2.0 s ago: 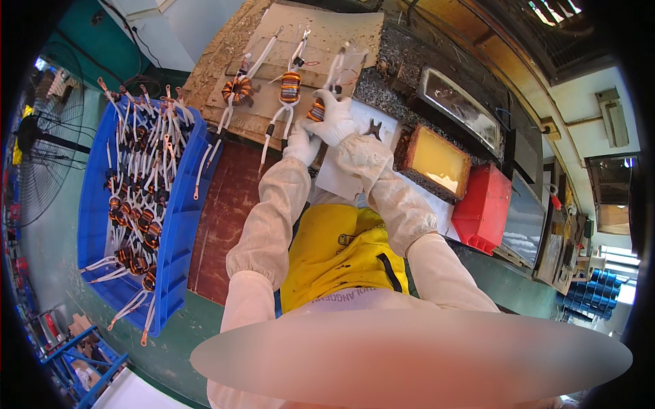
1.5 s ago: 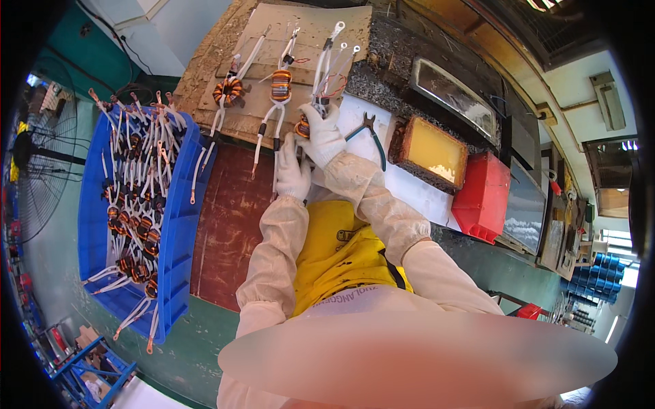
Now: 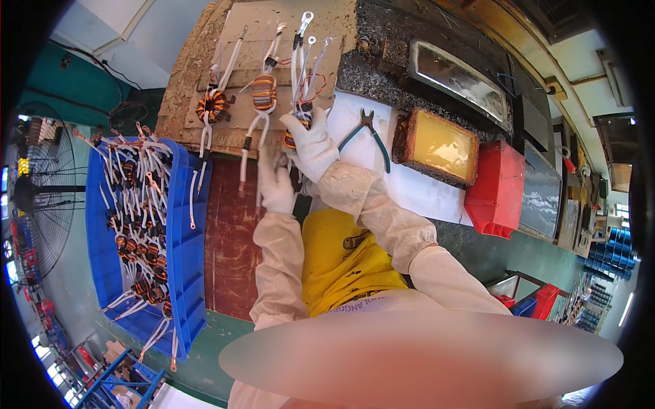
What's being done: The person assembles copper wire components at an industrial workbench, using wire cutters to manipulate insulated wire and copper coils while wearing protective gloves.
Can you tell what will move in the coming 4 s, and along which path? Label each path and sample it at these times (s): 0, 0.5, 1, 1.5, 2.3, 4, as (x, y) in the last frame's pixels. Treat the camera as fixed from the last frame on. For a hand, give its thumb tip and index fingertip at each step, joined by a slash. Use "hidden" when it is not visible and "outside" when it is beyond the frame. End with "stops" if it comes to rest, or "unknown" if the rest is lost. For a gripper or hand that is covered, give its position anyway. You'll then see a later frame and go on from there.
copper toroidal coil with white leads: (297, 133) (294, 129) (302, 122) (286, 118) (270, 115) (270, 115)
copper toroidal coil with white leads: (169, 307) (169, 307) (169, 307) (169, 307) (169, 307) (143, 274)
left hand: (283, 169)/(264, 146) (272, 149)/(267, 133) (278, 95)/(274, 83) (289, 158)/(273, 142) (271, 191)/(263, 176) (171, 282)/(158, 274)
right hand: (296, 149)/(290, 119) (295, 147)/(284, 124) (286, 123)/(302, 118) (281, 134)/(276, 104) (300, 216)/(290, 195) (296, 272)/(285, 266)

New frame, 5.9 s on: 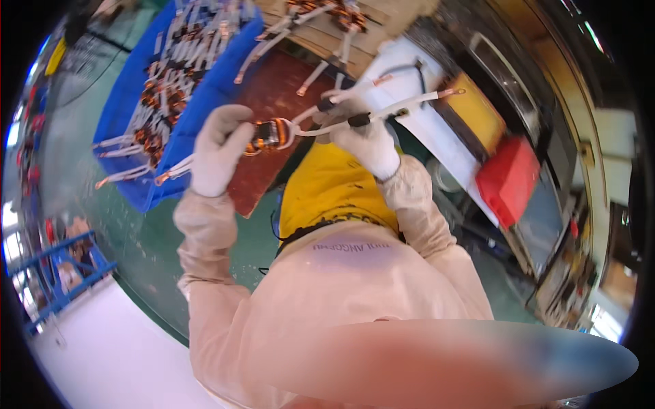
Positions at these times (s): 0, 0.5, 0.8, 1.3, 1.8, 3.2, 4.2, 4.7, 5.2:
copper toroidal coil with white leads: (268, 135) (342, 141) (367, 165) (445, 150) (442, 167) (468, 179) (486, 185) (499, 184) (532, 192)
left hand: (235, 121)/(234, 108) (304, 128)/(304, 109) (343, 143)/(351, 117) (351, 140)/(359, 134) (343, 92)/(350, 89) (367, 100)/(383, 96) (386, 108)/(412, 118) (446, 128)/(461, 132) (426, 152)/(438, 160)
right hand: (334, 132)/(327, 104) (413, 141)/(394, 133) (340, 185)/(350, 139) (423, 160)/(429, 138) (408, 165)/(418, 150) (457, 186)/(454, 160) (449, 174)/(459, 164) (467, 185)/(480, 173) (517, 195)/(522, 186)

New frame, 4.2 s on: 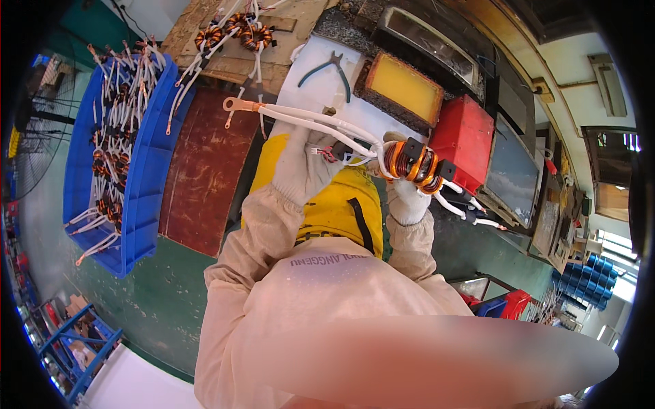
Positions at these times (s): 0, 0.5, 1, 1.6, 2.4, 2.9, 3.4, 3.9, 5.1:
copper toroidal coil with white leads: (414, 165) (431, 160) (480, 153) (481, 135) (477, 133) (481, 131) (486, 113) (483, 109) (479, 107)
left hand: (299, 117)/(329, 118) (362, 117)/(384, 114) (353, 147)/(373, 149) (302, 155)/(315, 159) (300, 156)/(314, 160) (295, 153)/(311, 155) (210, 167)/(199, 155) (222, 237)/(204, 190) unknown
right hand: (386, 161)/(394, 147) (412, 164)/(423, 147) (470, 156)/(473, 145) (479, 137)/(479, 143) (472, 137)/(473, 139) (478, 134)/(477, 137) (484, 113)/(481, 115) (482, 108)/(479, 113) (477, 106)/(476, 111)

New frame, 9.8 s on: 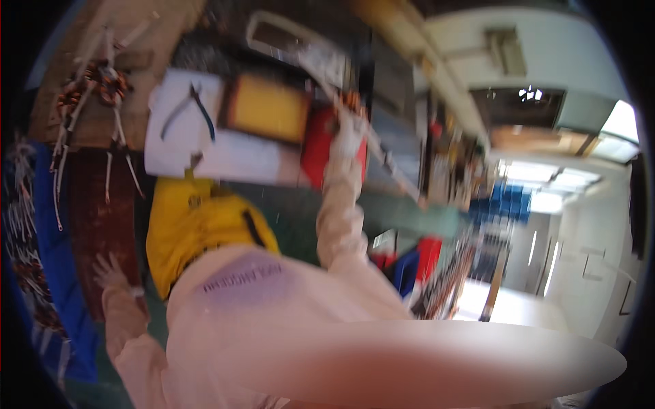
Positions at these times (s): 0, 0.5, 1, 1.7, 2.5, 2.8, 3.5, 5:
copper toroidal coil with white leads: (350, 104) (344, 108) (347, 111) (348, 113) (351, 113) (352, 115) (365, 120) (364, 120)
left hand: (138, 291)/(109, 252) (53, 129)/(46, 106) (92, 223)/(88, 200) (146, 292)/(112, 255) (132, 280)/(112, 253) (126, 275)/(112, 252) (138, 286)/(112, 253) (143, 290)/(113, 254)
right hand: (344, 112)/(344, 117) (332, 109)/(337, 107) (330, 107)/(336, 104) (340, 116)/(342, 114) (344, 115)/(341, 117) (346, 116)/(342, 117) (355, 119)/(355, 119) (355, 118)/(356, 116)

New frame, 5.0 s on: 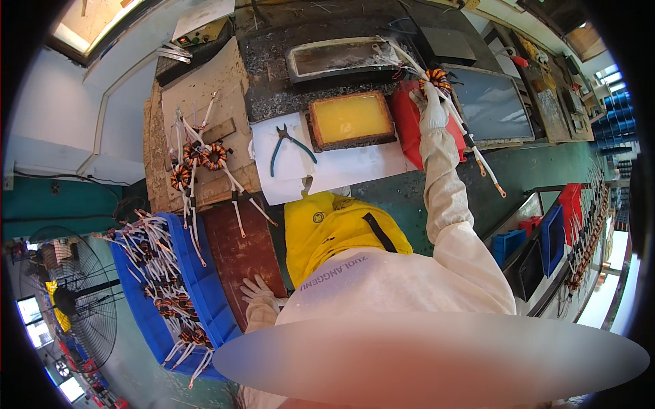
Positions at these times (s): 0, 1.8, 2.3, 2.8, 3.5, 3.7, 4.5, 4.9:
copper toroidal coil with white leads: (435, 83) (239, 141) (240, 138) (243, 136) (233, 150) stops
left hand: (286, 302)/(254, 276) (257, 158)/(262, 154) (246, 151)/(258, 155) (252, 150)/(256, 151) (186, 266)/(184, 260) (184, 312)/(181, 310) (212, 328)/(202, 329) (195, 320)/(183, 325)
right hand: (428, 86)/(429, 83) (310, 154)/(289, 167) (333, 182)/(318, 191) (334, 185)/(320, 192) (326, 195)/(315, 204) (322, 207)/(312, 217) (326, 209)/(315, 218) (322, 213)/(314, 219)

